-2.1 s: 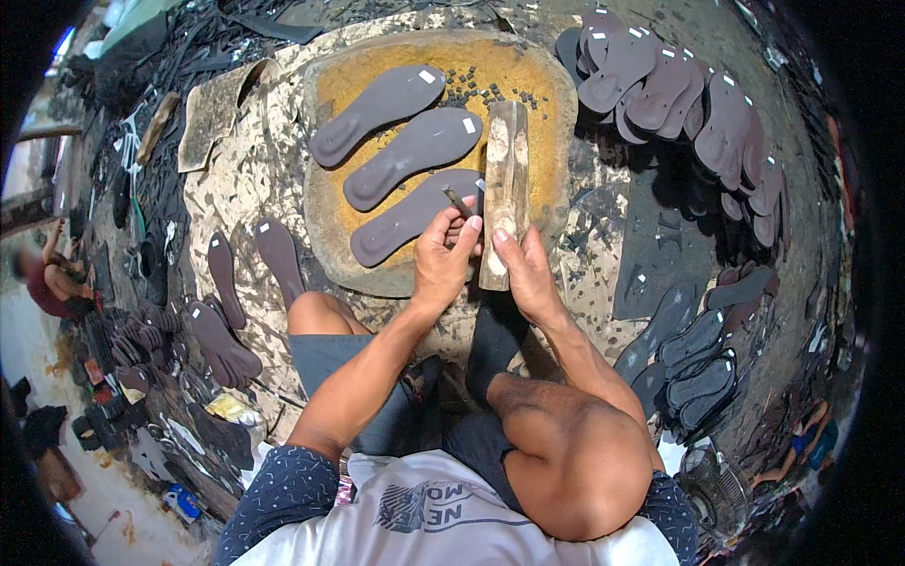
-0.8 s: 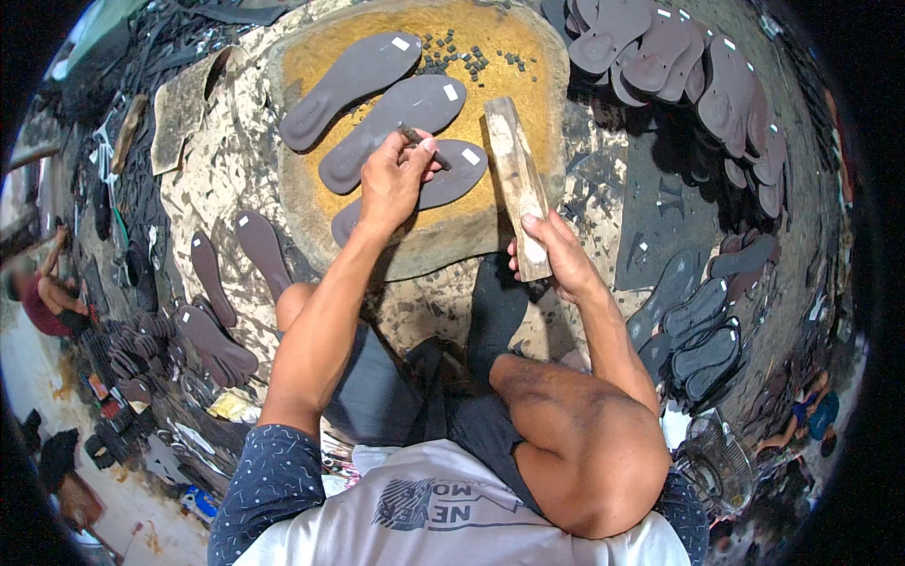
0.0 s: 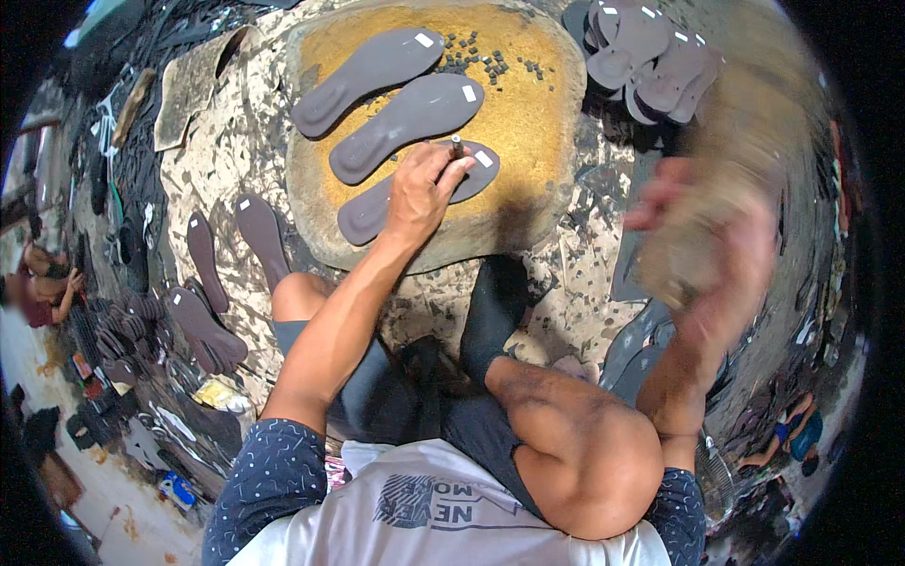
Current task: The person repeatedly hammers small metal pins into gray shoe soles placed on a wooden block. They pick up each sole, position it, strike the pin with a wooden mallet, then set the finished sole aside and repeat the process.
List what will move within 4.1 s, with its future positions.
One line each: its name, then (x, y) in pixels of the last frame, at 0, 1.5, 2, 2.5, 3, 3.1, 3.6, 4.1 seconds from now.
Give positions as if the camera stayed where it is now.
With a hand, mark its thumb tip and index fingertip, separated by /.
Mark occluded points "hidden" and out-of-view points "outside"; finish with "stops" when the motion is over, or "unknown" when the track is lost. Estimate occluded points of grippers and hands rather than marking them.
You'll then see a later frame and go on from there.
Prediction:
wooden mallet stick: (724, 163) (523, 106) (503, 146) (502, 145) outside (697, 64) (464, 88) (442, 110)
metal punch: (457, 149) (477, 96) (384, 37) (396, 40) (396, 47) (407, 49) (386, 41) (307, 85)
left hand: (470, 165)/(462, 153) (461, 109)/(461, 98) (397, 37)/(398, 49) (407, 43)/(404, 42) (416, 51)/(410, 49) (420, 55)/(415, 49) (409, 37)/(400, 34) (312, 80)/(319, 82)
right hand: (727, 230)/(672, 171) (544, 176)/(547, 140) (512, 167)/(501, 182) (513, 162)/(501, 180) (613, 31)/(562, 36) (576, 64)/(545, 37) (477, 104)/(471, 111) (456, 126)/(454, 132)

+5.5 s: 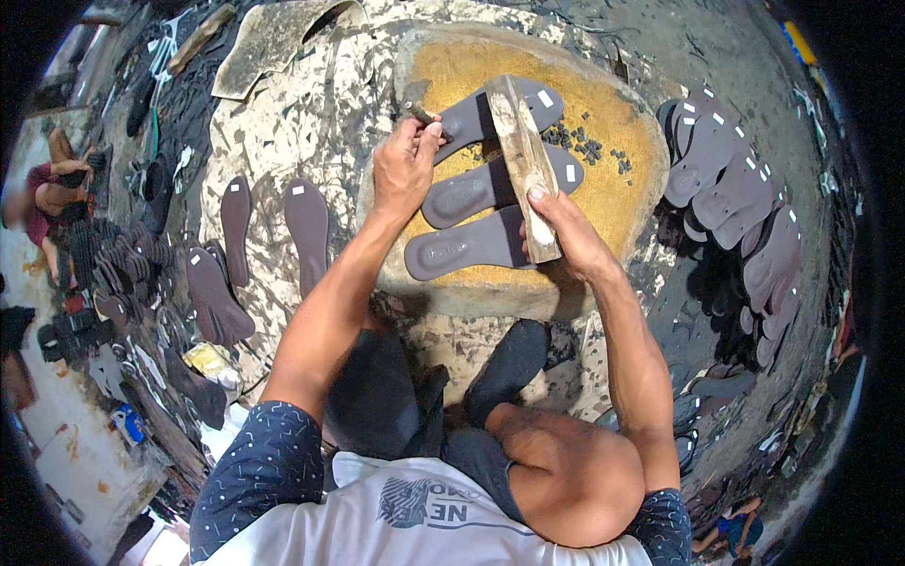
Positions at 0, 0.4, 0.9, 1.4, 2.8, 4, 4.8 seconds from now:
wooden mallet stick: (525, 167) (551, 126) (524, 170) (574, 181) (509, 223) (507, 255) (607, 295)
metal punch: (426, 119) (434, 125) (428, 114) (443, 150) (464, 184) (455, 220) (443, 232)
left hand: (437, 127)/(435, 122) (445, 140)/(438, 131) (421, 118)/(424, 121) (456, 161)/(455, 159) (472, 202)/(474, 186) (455, 240)/(450, 226) (449, 245)/(443, 238)
right hand: (534, 189)/(528, 200) (577, 153)/(553, 165) (532, 198)/(518, 196) (592, 212)/(560, 219) (546, 299)/(547, 258) (518, 315)/(515, 291) (627, 330)/(588, 327)

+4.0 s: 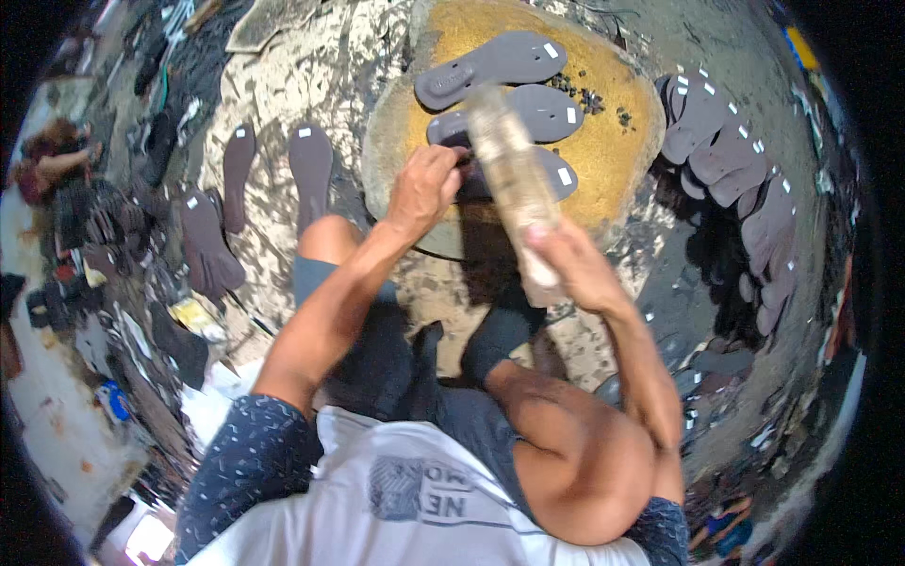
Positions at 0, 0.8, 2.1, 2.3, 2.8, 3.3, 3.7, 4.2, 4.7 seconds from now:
wooden mallet stick: (515, 187) (621, 185) (613, 179) (610, 178) (611, 195) (618, 179) (629, 176) (625, 180) (620, 181)
metal punch: (464, 156) (452, 165) (550, 216) (554, 211) (557, 214) (576, 219) (587, 222) (584, 223) (568, 225)
gray shoe sole: (516, 116) (516, 116) (553, 85) (554, 75) hidden hidden hidden hidden hidden
gray shoe sole: (537, 175) (537, 175) (512, 89) (515, 79) hidden hidden hidden hidden hidden
gray shoe sole: hidden hidden hidden hidden hidden hidden (204, 215) (213, 216) (285, 111)
gray shoe sole: hidden hidden hidden hidden hidden hidden (213, 215) (217, 220) (289, 118)
gray shoe sole: hidden hidden hidden hidden hidden hidden (209, 219) (206, 226) (286, 120)
left hand: (463, 175)/(458, 162) (457, 177)/(451, 172) (457, 116)/(478, 66) (456, 100)/(476, 46) (748, 170)/(742, 113) (249, 193)/(215, 189) (229, 241)/(196, 239) (245, 246)/(204, 229) (281, 160)/(249, 109)
right hand: (526, 244)/(522, 227) (645, 213)/(602, 229) (596, 205)/(604, 195) (587, 200)/(594, 189) (594, 204)/(596, 194) (621, 204)/(607, 210) (626, 202)/(616, 208) (622, 205)/(612, 210) (610, 203)/(594, 209)

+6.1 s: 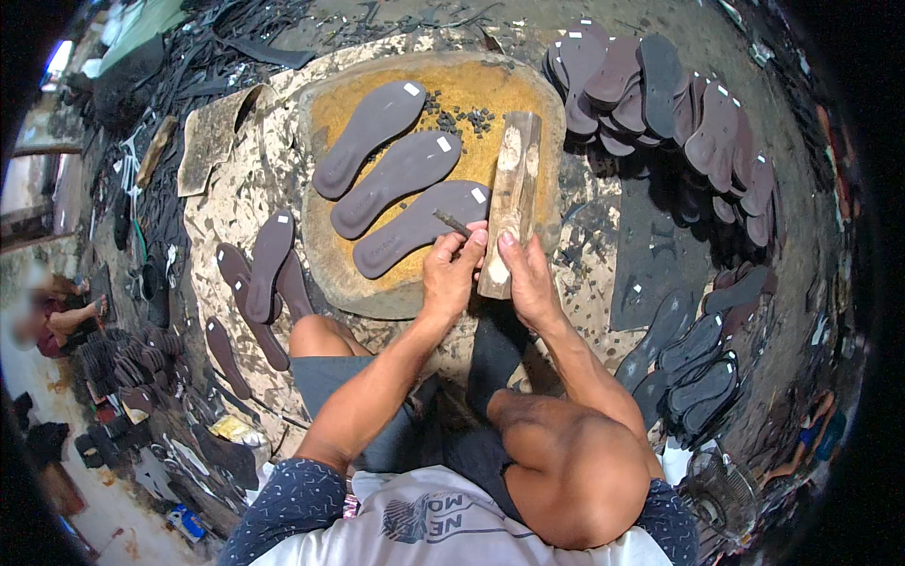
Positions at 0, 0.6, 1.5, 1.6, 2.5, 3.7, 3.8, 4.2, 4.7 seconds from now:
wooden mallet stick: (511, 202) (513, 210) (523, 163) (531, 166) (718, 337) (691, 187) (602, 145) (478, 188) (508, 172)
metal punch: (455, 225) (429, 198) (431, 184) (440, 183) (469, 194) (428, 141) (446, 148) (344, 140) (373, 96)
left hand: (480, 234)/(483, 233) (442, 195)/(446, 195) (441, 187)/(444, 185) (450, 187)/(450, 187) (470, 209)/(467, 198) (431, 156)/(426, 148) (437, 162)/(433, 148) (359, 133)/(370, 134) (385, 96)/(387, 103)
right hand: (504, 235)/(492, 223) (521, 244)/(535, 222) (539, 202)/(561, 179) (543, 208)/(558, 190) (608, 287)/(597, 215) (650, 174)/(599, 112) (523, 206)/(525, 166) (490, 202)/(485, 228) (519, 192)/(497, 207)

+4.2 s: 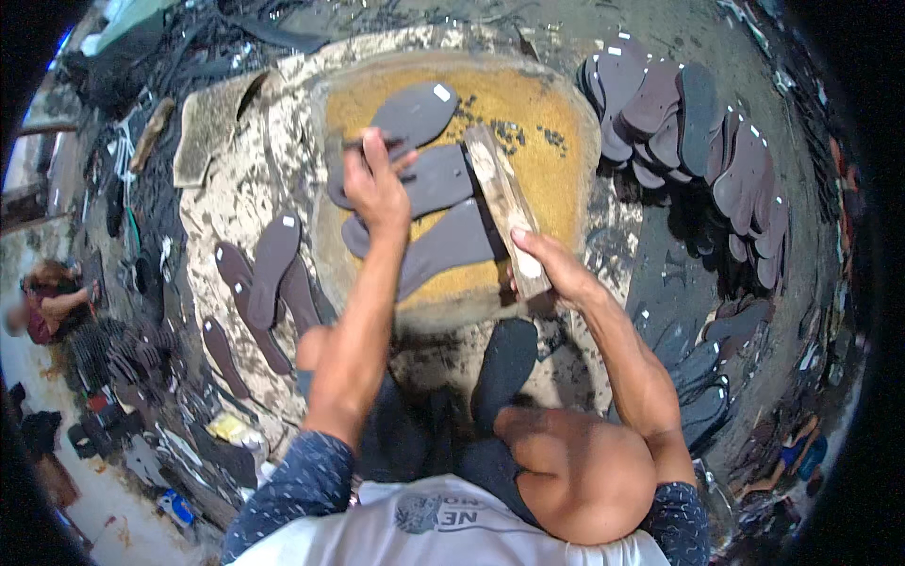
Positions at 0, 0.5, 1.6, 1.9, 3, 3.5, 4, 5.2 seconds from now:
wooden mallet stick: (505, 209) (539, 196) (465, 142) (491, 143) (666, 115) (469, 173) (512, 119) (695, 212)
metal punch: (361, 143) (395, 95) (388, 116) (369, 115) (367, 130) (332, 131) (376, 152) (377, 182)
left hand: (379, 137)/(389, 137) (409, 96)/(409, 103) (391, 114)/(394, 123) (385, 110)/(378, 115) (380, 141)/(374, 139) (328, 138)/(338, 138) (394, 159)/(388, 152) (392, 195)/(388, 187)
right hand: (518, 228)/(507, 250) (551, 222)/(521, 230) (476, 165)/(471, 171) (501, 163)/(489, 164) (588, 138)/(554, 123) (484, 197)/(481, 211) (537, 156)/(517, 173) (713, 229)/(602, 171)

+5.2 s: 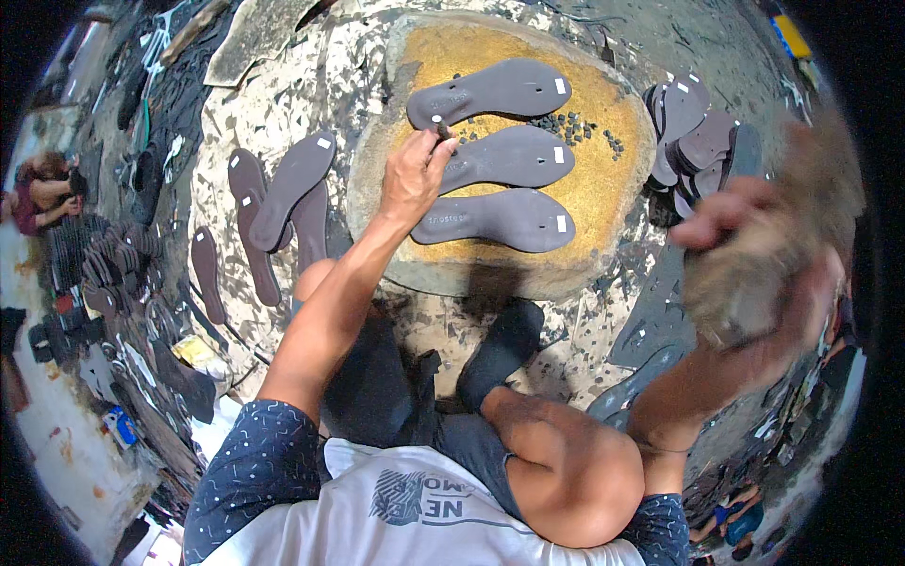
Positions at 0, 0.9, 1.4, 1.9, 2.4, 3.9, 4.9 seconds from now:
wooden mallet stick: (771, 241) (572, 207) (500, 223) (529, 239) (671, 372) (524, 252) (610, 226)
metal punch: (441, 129) (444, 151) (441, 164) (438, 176) (475, 193) (449, 199) (551, 260)
gray shoe sole: (488, 92) (488, 92) (488, 92) (488, 92) (488, 92) (488, 92) (543, 91)
gray shoe sole: (498, 158) (498, 158) (498, 158) (498, 158) (498, 158) (498, 158) (555, 102)
gray shoe sole: (492, 219) (492, 219) (492, 219) (492, 219) (492, 219) (492, 219) (550, 108)
left hand: (453, 146)/(450, 138) (457, 162)/(453, 162) (466, 190)/(467, 173) (451, 182)/(452, 187) (470, 209)/(467, 195) (449, 231)/(446, 232) (504, 145)/(502, 78)
right hand: (782, 256)/(709, 185) (589, 238)/(559, 252) (519, 269)/(517, 257) (539, 266)/(519, 279) (581, 323)/(568, 282) (517, 301)/(517, 282) (584, 252)/(591, 235)

